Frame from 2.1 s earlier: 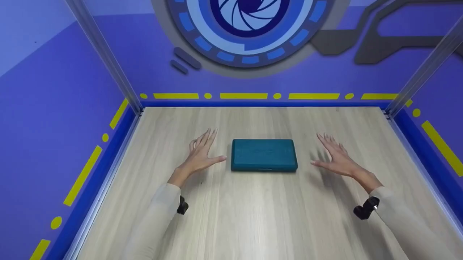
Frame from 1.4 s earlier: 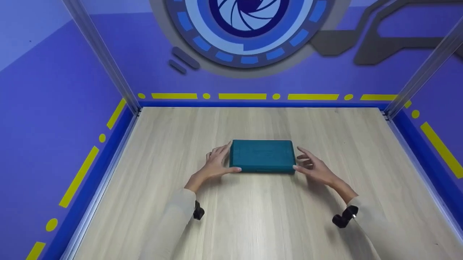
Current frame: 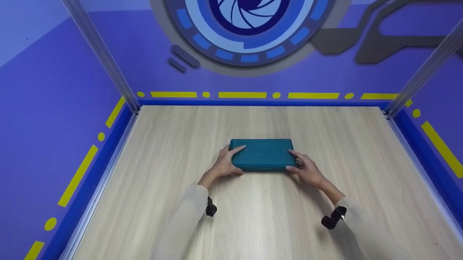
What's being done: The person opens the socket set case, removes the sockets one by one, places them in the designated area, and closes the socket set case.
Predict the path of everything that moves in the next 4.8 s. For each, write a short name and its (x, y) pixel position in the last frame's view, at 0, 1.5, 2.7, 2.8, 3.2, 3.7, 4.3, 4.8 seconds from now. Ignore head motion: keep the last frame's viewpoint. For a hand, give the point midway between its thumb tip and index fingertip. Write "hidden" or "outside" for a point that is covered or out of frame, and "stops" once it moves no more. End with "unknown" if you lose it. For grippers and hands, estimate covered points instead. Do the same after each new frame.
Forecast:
right hand: (290, 161) (267, 170) (266, 165) stops

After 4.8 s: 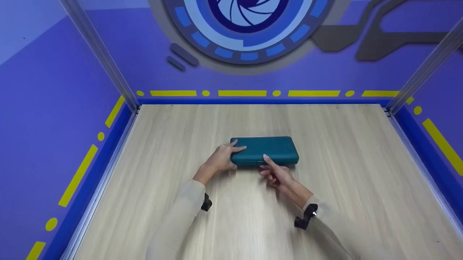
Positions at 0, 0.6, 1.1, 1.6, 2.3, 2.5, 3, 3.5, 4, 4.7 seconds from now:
right hand: (265, 164) (274, 172) (299, 160) (292, 160) (292, 158) (293, 155) (294, 145) (299, 131) (296, 130) (289, 144)

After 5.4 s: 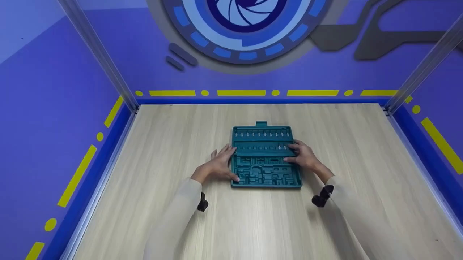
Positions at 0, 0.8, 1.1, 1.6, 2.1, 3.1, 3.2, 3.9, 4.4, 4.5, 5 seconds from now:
small metal bit socket: (285, 147) (285, 147) (285, 147) (285, 147) (284, 157) (281, 153) (280, 153) (279, 154) (280, 154) (280, 152) (283, 148)

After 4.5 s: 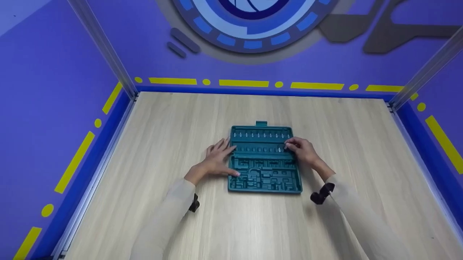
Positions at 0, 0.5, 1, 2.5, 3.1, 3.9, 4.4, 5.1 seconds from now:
small metal bit socket: (287, 147) (288, 147) (294, 145) (298, 147) (297, 148) hidden hidden hidden
right hand: (288, 147) (290, 145) (295, 141) (298, 149) (298, 150) (289, 144) (279, 148) (277, 150)

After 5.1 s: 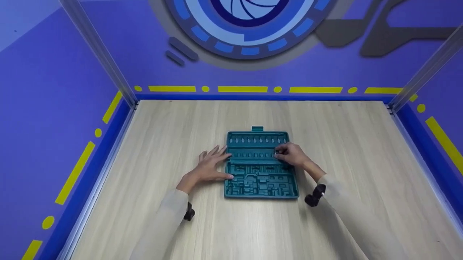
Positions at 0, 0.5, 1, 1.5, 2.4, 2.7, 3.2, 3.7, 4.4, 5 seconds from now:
small metal bit socket: (276, 154) (276, 154) (277, 153) (281, 153) (285, 152) (291, 152) (301, 154) stops
right hand: (278, 155) (279, 156) (280, 156) (284, 151) (285, 153) (291, 154) (301, 156) stops

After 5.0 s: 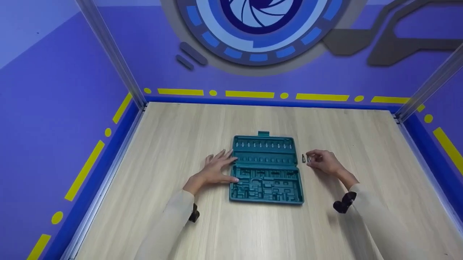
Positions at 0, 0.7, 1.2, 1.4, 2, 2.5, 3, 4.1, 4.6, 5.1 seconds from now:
small metal bit socket: (290, 146) (290, 146) (290, 146) (291, 146) (291, 146) (292, 146) (292, 145) (299, 147) (305, 149) (312, 154)
right hand: (309, 161) (307, 152) (292, 149) (292, 148) (292, 148) (292, 150) (293, 148) (301, 147) (304, 150) (312, 157)

